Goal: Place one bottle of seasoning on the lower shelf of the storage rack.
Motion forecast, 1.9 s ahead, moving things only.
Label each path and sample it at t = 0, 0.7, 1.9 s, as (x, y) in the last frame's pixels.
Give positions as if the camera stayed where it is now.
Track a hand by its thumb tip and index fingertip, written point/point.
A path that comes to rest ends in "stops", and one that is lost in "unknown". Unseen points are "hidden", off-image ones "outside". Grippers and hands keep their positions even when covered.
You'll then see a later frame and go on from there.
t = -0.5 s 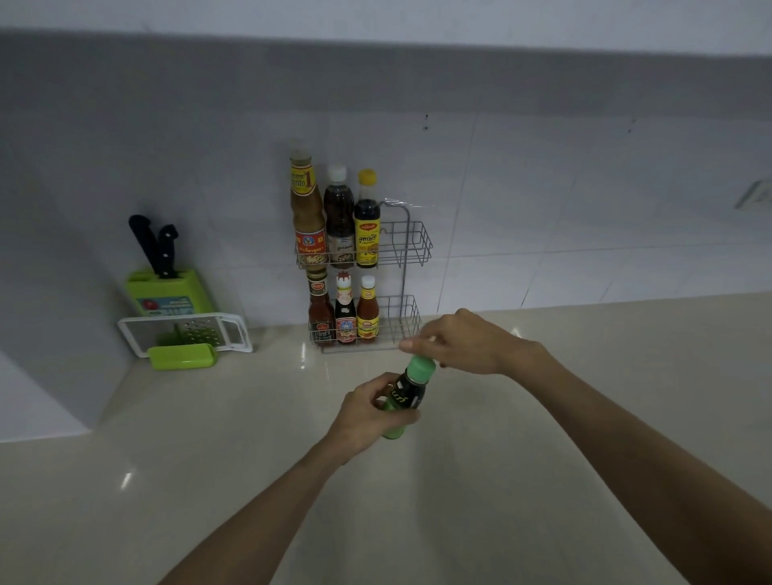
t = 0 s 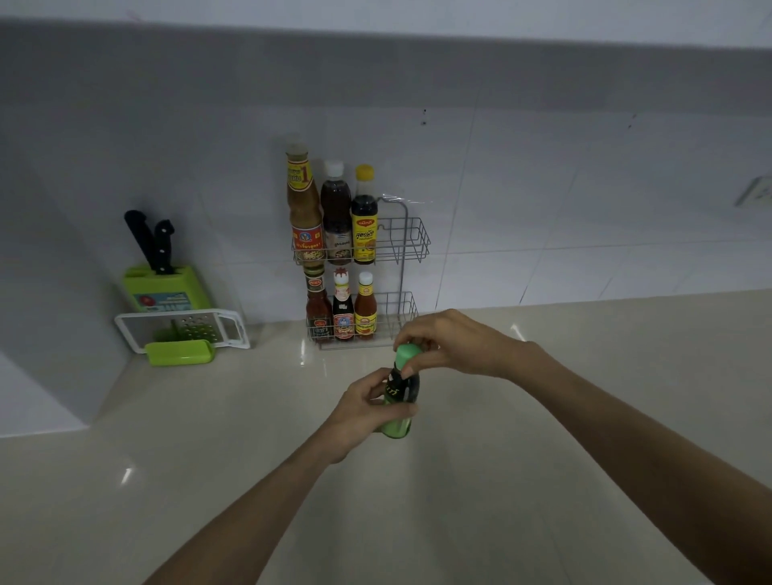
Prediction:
small green-capped seasoning bottle: (402, 391) (391, 367) (385, 312)
left hand: (418, 408)/(413, 382) (412, 391)/(390, 362) (364, 341)/(345, 311)
right hand: (400, 372)/(397, 351) (372, 344)/(397, 350) (379, 311)/(388, 301)

